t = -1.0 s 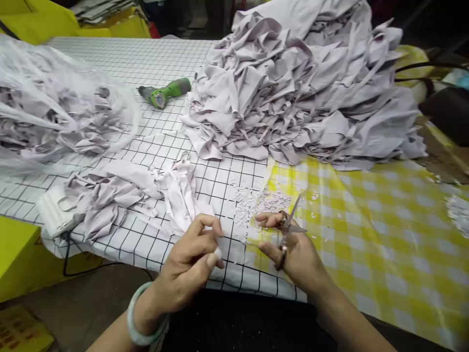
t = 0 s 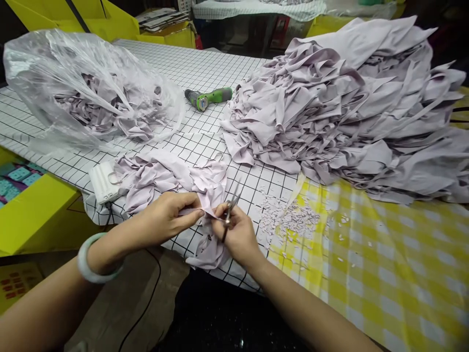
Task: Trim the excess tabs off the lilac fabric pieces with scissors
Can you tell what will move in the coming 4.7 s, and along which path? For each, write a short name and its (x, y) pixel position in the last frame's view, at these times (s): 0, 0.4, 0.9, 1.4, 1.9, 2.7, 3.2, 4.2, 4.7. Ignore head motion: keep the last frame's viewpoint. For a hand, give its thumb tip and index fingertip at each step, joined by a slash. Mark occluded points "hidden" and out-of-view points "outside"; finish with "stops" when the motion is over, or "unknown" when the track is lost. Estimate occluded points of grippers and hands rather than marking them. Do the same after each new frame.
metal scissors: (228, 215) (230, 195) (268, 236) (276, 241) (283, 243) (281, 243) (259, 238) (267, 254) (269, 256)
lilac fabric piece: (210, 235) (214, 234) (243, 236) (229, 223) (237, 224) (243, 232) (238, 238) (237, 216) (235, 212)
left hand: (200, 213)/(192, 222) (222, 202)/(228, 219) (251, 215)/(257, 235) (266, 225)/(274, 240) (277, 227)/(287, 243) (244, 231)/(242, 246) (239, 232)/(251, 240) (262, 246)/(257, 263) (268, 252)/(269, 267)
right hand: (210, 220)/(218, 216) (206, 208)/(211, 212) (251, 252)/(274, 255) (259, 255)/(286, 261) (268, 250)/(293, 264) (268, 244)/(276, 236) (240, 242)/(246, 236) (254, 273)/(283, 272) (259, 272)/(287, 274)

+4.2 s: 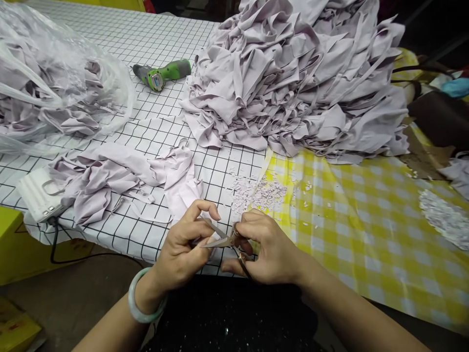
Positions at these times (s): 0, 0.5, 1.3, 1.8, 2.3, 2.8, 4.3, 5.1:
metal scissors: (232, 242) (234, 243) (291, 211) (225, 292) (267, 172) (250, 167) (190, 171) (200, 175)
lilac fabric piece: (192, 210) (190, 206) (197, 216) (186, 269) (205, 187) hidden hidden hidden
lilac fabric piece: (176, 171) (176, 171) (176, 171) (176, 171) (176, 171) (176, 171) (172, 184) (183, 188)
left hand: (218, 239)/(217, 256) (224, 243)/(228, 258) (219, 262)/(218, 273) (185, 271)/(191, 258) (239, 153)/(247, 158) (197, 98)/(199, 102) (121, 176)/(109, 170) (169, 190)/(166, 192)
right hand: (218, 265)/(248, 255) (223, 262)/(252, 256) (256, 222)/(271, 208) (202, 300)/(210, 291) (236, 178)/(250, 171) (233, 168)/(241, 169) (175, 176)/(179, 171) (186, 178)/(189, 172)

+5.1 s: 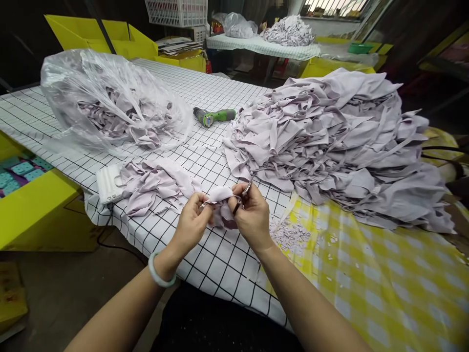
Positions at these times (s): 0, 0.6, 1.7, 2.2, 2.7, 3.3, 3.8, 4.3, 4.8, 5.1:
metal scissors: (242, 198) (228, 219) (252, 248) (262, 251) (296, 260) (256, 233) (231, 199) (246, 229) (253, 240) (254, 243)
lilac fabric piece: (222, 204) (214, 215) (232, 251) (223, 224) (233, 229) (220, 247) (214, 238) (222, 246) (229, 251) (232, 252)
left hand: (213, 203)/(210, 204) (215, 212)/(224, 224) (242, 233)/(244, 252) (256, 235)/(258, 252) (286, 239)/(286, 255) (222, 211)/(227, 215) (216, 215)/(218, 227) (229, 212)/(236, 226) (239, 224)/(245, 237) (242, 225)/(247, 238)
right hand: (230, 197)/(234, 194) (209, 225)/(215, 222) (237, 263)/(259, 267) (247, 258)/(269, 271) (281, 260)/(296, 281) (238, 233)/(245, 228) (215, 209)/(217, 206) (229, 238)/(239, 237) (236, 248)/(258, 258) (238, 252)/(261, 260)

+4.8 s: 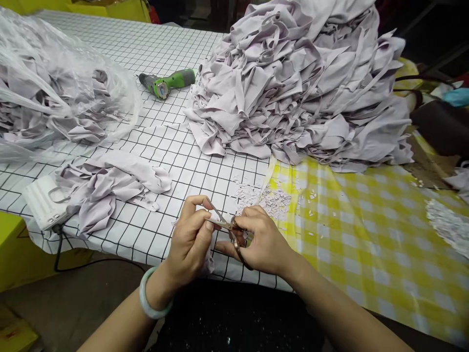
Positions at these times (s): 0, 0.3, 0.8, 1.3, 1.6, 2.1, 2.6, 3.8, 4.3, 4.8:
metal scissors: (231, 228) (234, 230) (237, 232) (272, 236) (258, 234) (257, 66) (193, 161) (205, 189) (168, 189) (194, 189)
lilac fabric piece: (206, 249) (210, 249) (213, 243) (213, 223) (200, 237) (223, 86) hidden hidden hidden hidden
lilac fabric piece: hidden hidden hidden hidden (135, 172) (135, 172) (143, 179) (181, 198) (181, 220) (176, 211)
left hand: (209, 220)/(219, 232) (212, 219)/(221, 233) (220, 222)/(230, 239) (252, 220)/(258, 233) (203, 249)/(203, 228) (222, 104)/(218, 80) (160, 182)/(163, 178) (132, 162)/(131, 164) (149, 228)/(145, 228) (160, 220)/(177, 229)
right hand: (213, 245)/(240, 244) (215, 247)/(243, 246) (218, 243)/(247, 249) (257, 240)/(286, 257) (240, 250)/(246, 222) (250, 91)/(257, 75) (183, 171)/(195, 167) (193, 199)/(199, 193) (171, 201)/(163, 198) (187, 200)/(181, 193)

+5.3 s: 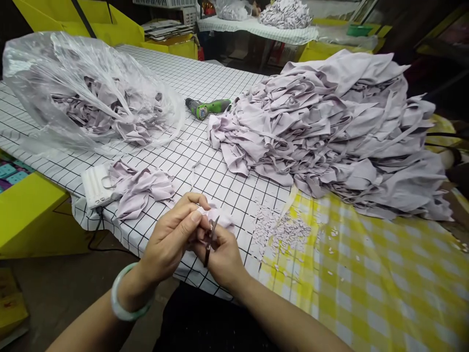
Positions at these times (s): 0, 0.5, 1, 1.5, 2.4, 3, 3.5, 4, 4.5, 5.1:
metal scissors: (210, 238) (254, 248) (259, 250) (266, 250) (295, 255) (234, 228) (238, 223) (236, 195) (253, 175) (201, 193)
lilac fabric piece: (216, 219) (209, 221) (214, 223) (220, 221) (224, 237) (213, 235) (211, 234) (210, 227) (221, 215) (197, 233)
left hand: (197, 211)/(208, 230) (237, 228)/(241, 249) (248, 234)/(250, 253) (256, 237)/(260, 257) (216, 220)/(226, 224) (192, 207)/(198, 208) (196, 202)/(196, 205) (197, 217)/(199, 224) (213, 226)/(214, 233) (191, 198)/(204, 212)
right hand: (188, 239)/(200, 236) (236, 262)/(262, 267) (242, 263)/(267, 269) (248, 260)/(274, 273) (276, 260)/(286, 258) (220, 238)/(224, 229) (221, 226)/(226, 221) (213, 208)/(218, 206) (222, 191)/(225, 186) (180, 212)/(187, 209)

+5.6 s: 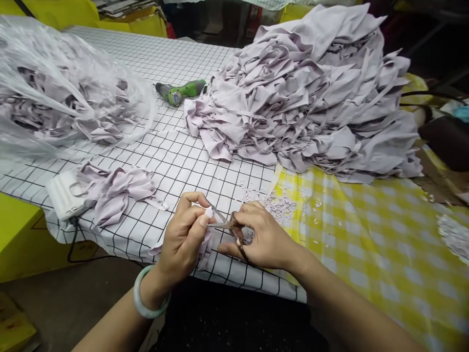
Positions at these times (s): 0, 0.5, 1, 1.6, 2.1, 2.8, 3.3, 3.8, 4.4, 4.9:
metal scissors: (230, 226) (242, 230) (252, 230) (302, 232) (205, 225) (212, 171) (213, 183) (196, 157) (229, 236) (226, 173)
lilac fabric piece: (198, 240) (183, 238) (190, 234) (210, 225) (199, 223) hidden hidden hidden hidden hidden
lilac fabric piece: hidden hidden hidden (132, 184) (132, 184) (158, 192) (178, 194) (183, 193) (170, 201) (196, 210)
lilac fabric piece: hidden hidden hidden (102, 194) (102, 194) (102, 194) (110, 196) (143, 157) stops
left hand: (204, 215)/(215, 231) (223, 221)/(231, 234) (239, 221)/(247, 234) (256, 218)/(261, 231) (196, 222)/(206, 213) (161, 181)/(162, 173) (118, 172)/(119, 172) (179, 176)/(184, 174) (181, 199)/(190, 195) (159, 216)/(168, 221)
right hand: (213, 250)/(240, 242) (226, 248)/(254, 247) (236, 244)/(267, 250) (280, 237)/(302, 245) (211, 228)/(206, 220) (197, 175)/(209, 169) (203, 194)/(212, 186) (194, 166)/(196, 160) (210, 243)/(222, 236) (204, 187)/(214, 172)

